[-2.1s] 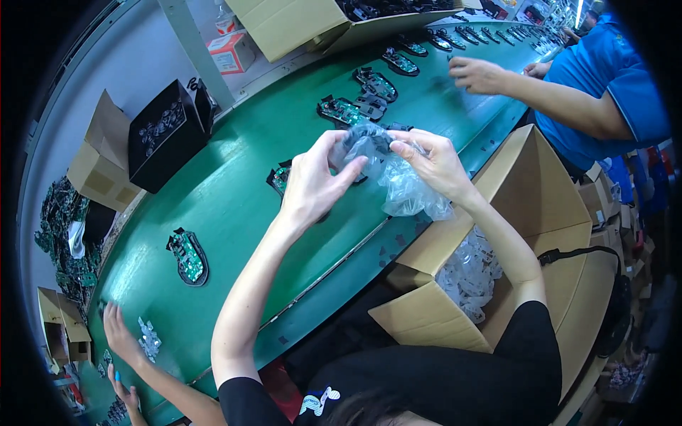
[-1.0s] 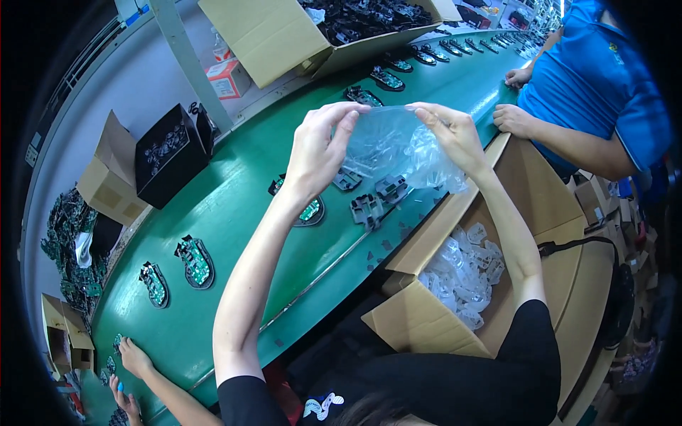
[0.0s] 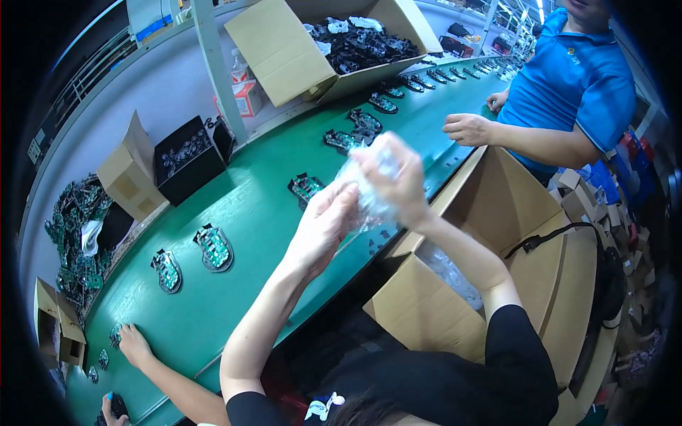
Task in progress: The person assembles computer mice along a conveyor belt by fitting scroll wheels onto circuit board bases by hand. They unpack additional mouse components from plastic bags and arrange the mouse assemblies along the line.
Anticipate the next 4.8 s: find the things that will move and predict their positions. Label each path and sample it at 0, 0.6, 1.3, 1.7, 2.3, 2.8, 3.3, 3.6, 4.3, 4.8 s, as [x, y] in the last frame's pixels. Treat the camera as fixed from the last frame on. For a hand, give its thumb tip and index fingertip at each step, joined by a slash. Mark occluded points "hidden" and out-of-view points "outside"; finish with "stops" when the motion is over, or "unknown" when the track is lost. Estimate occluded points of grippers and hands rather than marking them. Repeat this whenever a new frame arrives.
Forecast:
clear plastic bag: [370, 190] [371, 224] [355, 236] [353, 231] [362, 230] [327, 212] [338, 215] [321, 213] [318, 205] [328, 187]
left hand: [346, 181]/[365, 172] [332, 214]/[345, 201] [324, 230]/[322, 230] [325, 217]/[320, 218] [342, 263]/[346, 253] [310, 223]/[304, 203] [330, 235]/[325, 205] [327, 232]/[323, 194] [332, 240]/[302, 191] [315, 231]/[300, 172]
right hand: [350, 161]/[365, 160] [378, 210]/[361, 211] [340, 223]/[353, 226] [355, 227]/[356, 215] [341, 219]/[314, 213] [322, 221]/[324, 186] [344, 198]/[326, 202] [317, 215]/[311, 208] [325, 211]/[312, 197] [346, 184]/[329, 163]

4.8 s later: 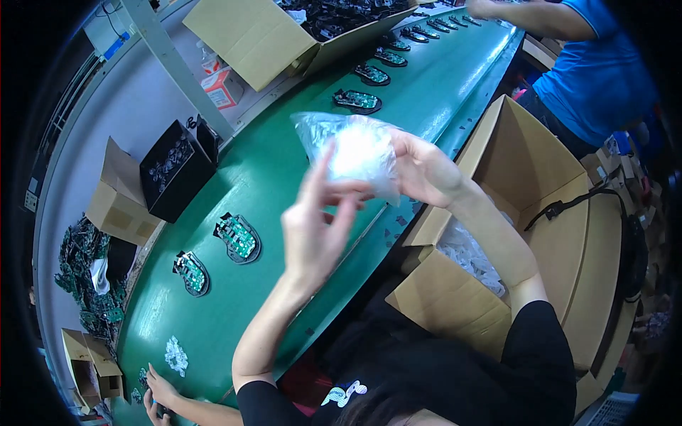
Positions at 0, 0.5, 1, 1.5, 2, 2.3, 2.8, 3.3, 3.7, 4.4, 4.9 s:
clear plastic bag: [355, 152] [363, 202] [336, 210] [423, 309] [417, 273] [472, 280] [516, 377] hidden hidden hidden hidden
left hand: [349, 202]/[323, 141] [358, 224]/[354, 154] [335, 215]/[319, 205] [392, 296]/[409, 301] [403, 289]/[421, 204] [465, 267]/[471, 280] [564, 366]/[591, 346] [580, 372]/[583, 367] [606, 361]/[606, 357] [577, 370]/[575, 365] [576, 377]/[606, 364]
right hand: [374, 146]/[348, 128] [349, 208]/[333, 188] [346, 253]/[327, 204] [384, 314]/[361, 298] [446, 243]/[442, 210] [473, 320]/[527, 261] [516, 378]/[512, 371] [514, 378]/[510, 373] [530, 347]/[527, 345] [503, 375]/[508, 372] [469, 393]/[469, 399]

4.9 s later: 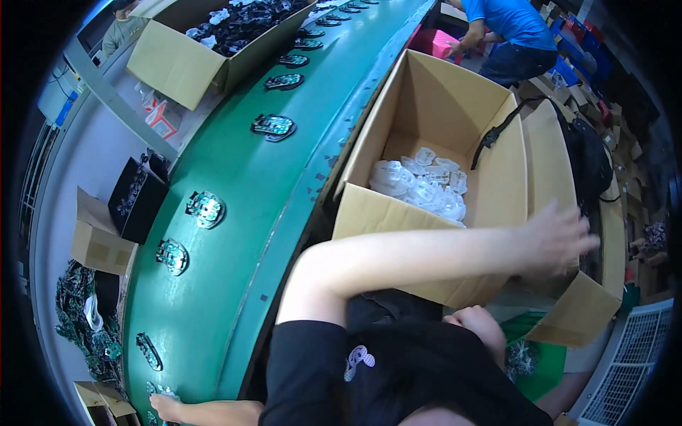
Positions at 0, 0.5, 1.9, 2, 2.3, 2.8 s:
mouse base with green circuit board: [273, 127] [268, 127] [218, 185] stops
left hand: [559, 269]/[588, 240] [287, 156]/[280, 130] [130, 173]/[120, 165] [149, 173]/[132, 172] [149, 182]/[129, 173] [131, 206]/[119, 204]
right hand: [446, 322]/[452, 331] [344, 108]/[345, 106] [261, 111]/[255, 99] [277, 99]/[272, 89] [282, 103]/[272, 94] [250, 135]/[240, 131]

